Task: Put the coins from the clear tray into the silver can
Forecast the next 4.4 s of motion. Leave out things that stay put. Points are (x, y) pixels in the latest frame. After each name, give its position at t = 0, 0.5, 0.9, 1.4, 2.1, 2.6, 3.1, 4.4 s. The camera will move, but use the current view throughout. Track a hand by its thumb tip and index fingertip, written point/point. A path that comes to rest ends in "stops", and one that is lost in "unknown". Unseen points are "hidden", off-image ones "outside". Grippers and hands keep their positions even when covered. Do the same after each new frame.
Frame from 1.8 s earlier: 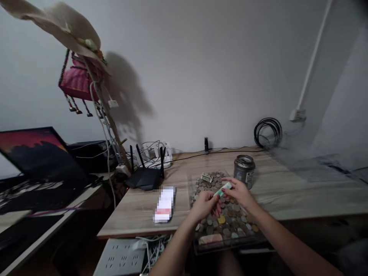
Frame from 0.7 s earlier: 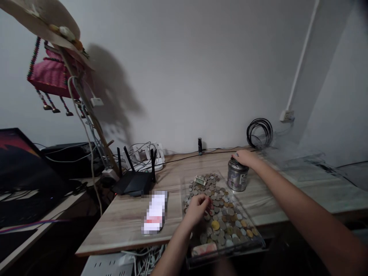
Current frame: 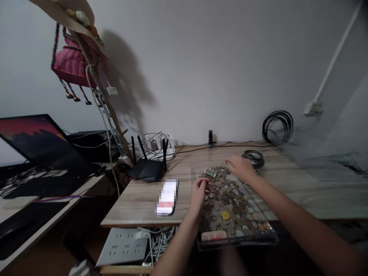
pale olive folded banknote: (210, 172) (207, 171) (211, 183) (219, 181) (255, 147) (257, 148) hidden hidden
left hand: (207, 181)/(209, 182) (208, 178)/(209, 179) (209, 178)/(212, 185) (214, 182)/(212, 186) (218, 186)/(216, 189) (217, 187)/(217, 190) (218, 188)/(217, 191) (206, 200)/(212, 194)
right hand: (229, 162)/(228, 163) (211, 172)/(211, 174) (218, 187)/(209, 183) (217, 182)/(216, 180) (254, 153)/(255, 152) (255, 154)/(257, 153) (247, 153)/(248, 151) (214, 236)/(215, 234)

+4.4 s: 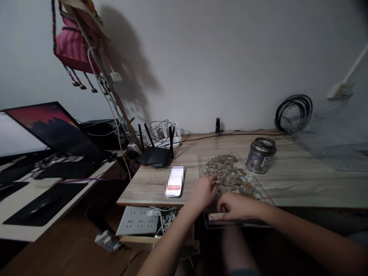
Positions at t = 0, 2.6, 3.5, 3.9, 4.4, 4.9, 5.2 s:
pink folded banknote: (216, 217) (262, 136) hidden hidden hidden hidden hidden
left hand: (214, 186)/(220, 181) (224, 179)/(224, 180) (221, 179)/(223, 179) (216, 175)/(220, 176) (207, 174)/(210, 171) (216, 187)/(219, 189) (217, 186)/(219, 189)
right hand: (221, 218)/(222, 216) (261, 140)/(262, 139) (263, 138)/(264, 143) (265, 140)/(260, 140) (218, 184)/(216, 181) (268, 140)/(267, 140) (264, 141)/(263, 140)

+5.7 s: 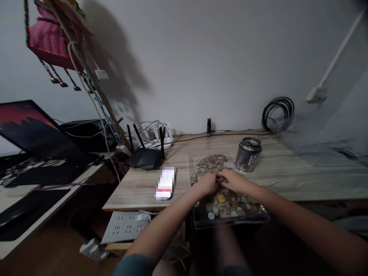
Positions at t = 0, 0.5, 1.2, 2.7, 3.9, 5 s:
left hand: (217, 181)/(216, 178) (225, 227)/(221, 217) (218, 199)/(214, 188) (217, 157)/(215, 160) (208, 153)/(211, 155) (207, 167)/(209, 165)
right hand: (223, 184)/(220, 181) (220, 185)/(216, 181) (219, 172)/(220, 171) (241, 149)/(244, 129) (238, 147)/(242, 137) (207, 168)/(206, 168)

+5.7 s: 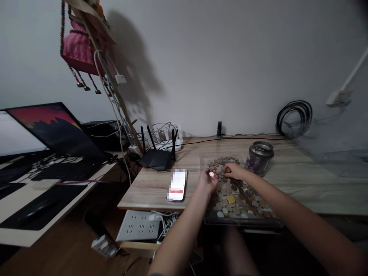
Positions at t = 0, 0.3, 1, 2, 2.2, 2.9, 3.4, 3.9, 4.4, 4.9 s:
silver coin: (212, 174) (217, 167) (230, 152) (227, 159) (226, 157) (261, 145) hidden hidden hidden hidden
left hand: (211, 169)/(213, 169) (215, 170)/(219, 170) (231, 152)/(231, 155) (224, 150)/(232, 154) (221, 147)/(233, 151) (217, 151)/(222, 151) (211, 153)/(214, 154) (217, 156)/(222, 158) (218, 157)/(222, 157) (222, 150)/(234, 155)
right hand: (226, 175)/(225, 173) (225, 171)/(225, 170) (260, 144)/(263, 148) (254, 143)/(250, 143) (231, 158)/(228, 158) (264, 142)/(262, 144) (225, 164)/(224, 162) (220, 157)/(221, 160) (263, 143)/(266, 146) (229, 162)/(227, 164)

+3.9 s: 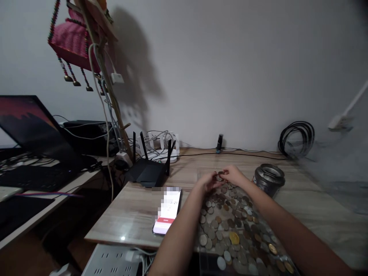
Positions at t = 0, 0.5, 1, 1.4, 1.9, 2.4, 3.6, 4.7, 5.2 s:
left hand: (216, 174)/(223, 177) (218, 176)/(223, 176) (225, 169)/(238, 178) (229, 172)/(239, 178) (214, 173)/(217, 174) (207, 172)/(210, 173) (218, 172)/(226, 178) (223, 169)/(238, 176) (215, 173)/(219, 175)
right hand: (220, 176)/(222, 179) (271, 165)/(273, 169) (233, 186)/(229, 187) (261, 170)/(261, 173) (247, 175)/(245, 177) (215, 181)/(215, 179) (219, 178)/(219, 181) (238, 176)/(236, 176) (269, 167)/(269, 168)

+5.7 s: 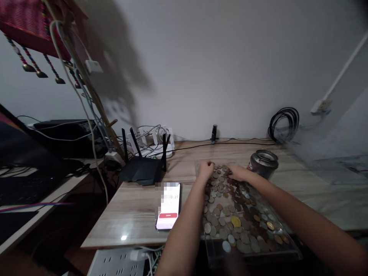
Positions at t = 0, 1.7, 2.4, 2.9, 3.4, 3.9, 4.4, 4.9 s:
silver coin: hidden hidden hidden (228, 169) (235, 164) (251, 149) (259, 152) hidden

